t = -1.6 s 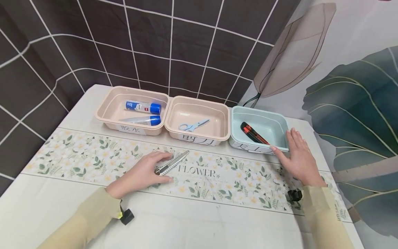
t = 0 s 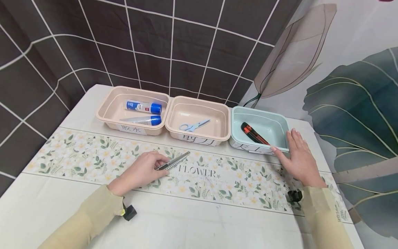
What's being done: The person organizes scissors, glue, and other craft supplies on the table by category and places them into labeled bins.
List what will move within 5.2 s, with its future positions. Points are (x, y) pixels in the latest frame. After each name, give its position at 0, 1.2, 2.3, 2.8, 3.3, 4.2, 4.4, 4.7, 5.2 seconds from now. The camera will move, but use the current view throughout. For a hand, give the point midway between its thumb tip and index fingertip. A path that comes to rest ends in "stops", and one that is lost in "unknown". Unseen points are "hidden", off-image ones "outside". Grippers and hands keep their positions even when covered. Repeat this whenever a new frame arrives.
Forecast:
silver utility knife: (173, 161) (190, 156) (206, 148) (218, 131) (238, 118) (256, 125) (249, 129) stops
left hand: (171, 168) (187, 162) (201, 152) (214, 136) (234, 122) (260, 117) (261, 114) (258, 109) (246, 112)

